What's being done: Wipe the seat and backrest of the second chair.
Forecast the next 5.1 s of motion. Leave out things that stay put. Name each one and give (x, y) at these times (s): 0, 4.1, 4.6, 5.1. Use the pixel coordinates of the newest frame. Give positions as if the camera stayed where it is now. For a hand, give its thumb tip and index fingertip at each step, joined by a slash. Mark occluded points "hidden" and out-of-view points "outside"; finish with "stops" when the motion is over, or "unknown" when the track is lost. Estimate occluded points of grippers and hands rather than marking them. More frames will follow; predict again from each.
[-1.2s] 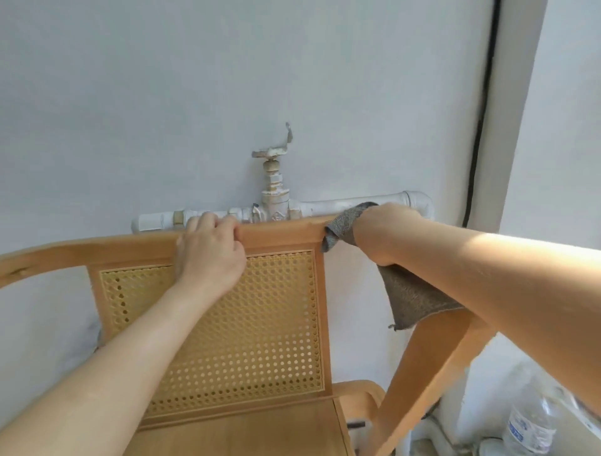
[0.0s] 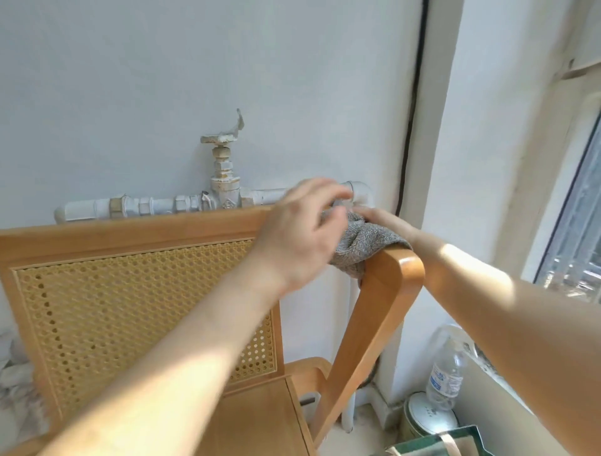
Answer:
gray cleaning cloth: (362, 244) hidden hidden (295, 408)
right hand: (339, 196)/(346, 241) (369, 254)/(364, 254) (368, 240)/(357, 239) (371, 245)/(357, 245)

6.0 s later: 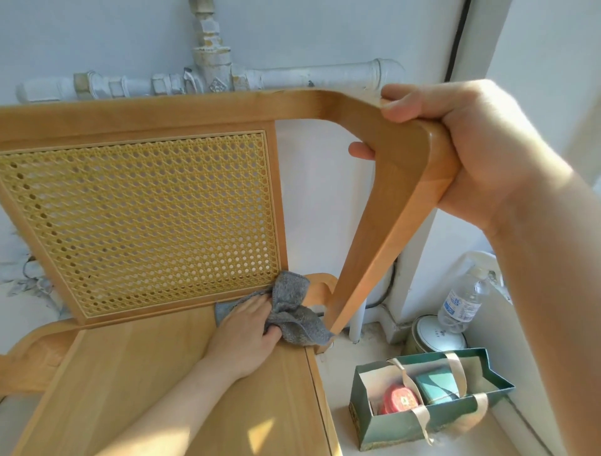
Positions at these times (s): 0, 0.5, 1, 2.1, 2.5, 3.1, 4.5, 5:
gray cleaning cloth: (285, 310) (193, 327) (215, 329) (121, 341) outside outside (286, 440) outside
left hand: (278, 318)/(279, 287) (188, 340)/(187, 307) (209, 339)/(209, 306) (54, 390)/(62, 362) (40, 391)/(60, 403) (27, 418)/(49, 416) (30, 415)/(37, 426) (29, 421)/(47, 423)
right hand: (383, 119)/(374, 128) (378, 115)/(363, 88) (261, 251)/(255, 201) (82, 372)/(103, 337) outside outside outside/(287, 423) outside

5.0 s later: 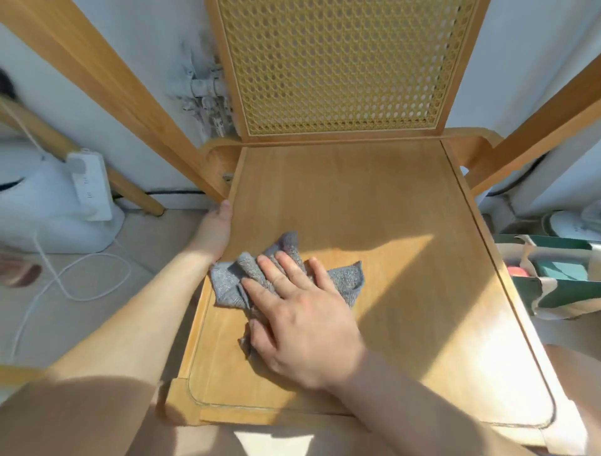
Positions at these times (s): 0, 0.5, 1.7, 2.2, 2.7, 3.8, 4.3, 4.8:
gray cleaning cloth: (272, 280) (244, 166) (237, 174) (136, 136) outside outside outside outside
left hand: (226, 200)/(229, 211) (227, 203)/(237, 198) (229, 199)/(240, 208) (207, 193)/(216, 187) outside unknown
right hand: (256, 323)/(251, 283) (234, 180)/(233, 162) (256, 165)/(257, 167) (140, 100)/(133, 62) outside outside outside unknown

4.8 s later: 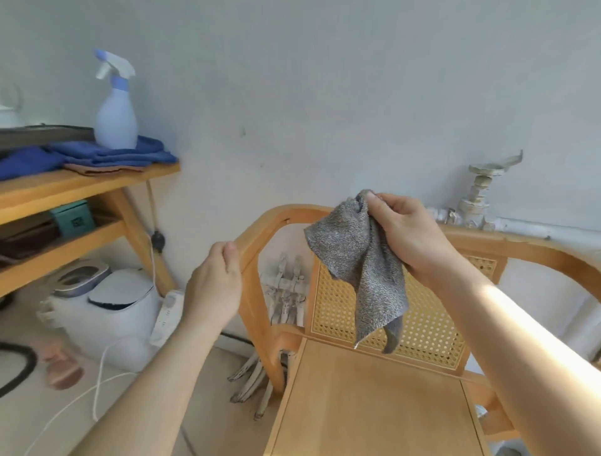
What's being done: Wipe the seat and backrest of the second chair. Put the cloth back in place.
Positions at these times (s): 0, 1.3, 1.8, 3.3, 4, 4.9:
gray cleaning cloth: (364, 263) hidden hidden outside outside outside

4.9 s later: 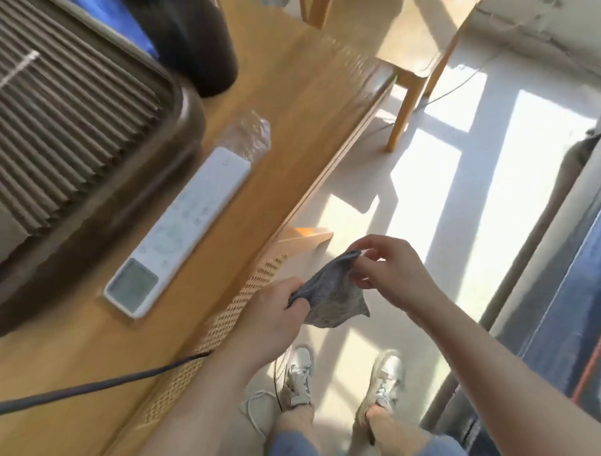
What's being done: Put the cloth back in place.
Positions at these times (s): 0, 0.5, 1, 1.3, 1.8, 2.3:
gray cleaning cloth: (333, 291) (301, 271) (250, 240) (225, 221) (217, 214) (220, 223)
left hand: (302, 299)/(301, 310) (292, 266)/(296, 268) (236, 237)/(239, 235) (200, 200)/(186, 199) (203, 200)/(196, 197) (209, 205)/(201, 201)
right hand: (357, 261)/(342, 255) (317, 267)/(307, 262) (266, 246)/(262, 225) (259, 249)/(260, 222) (283, 269)/(282, 245) (290, 272)/(276, 253)

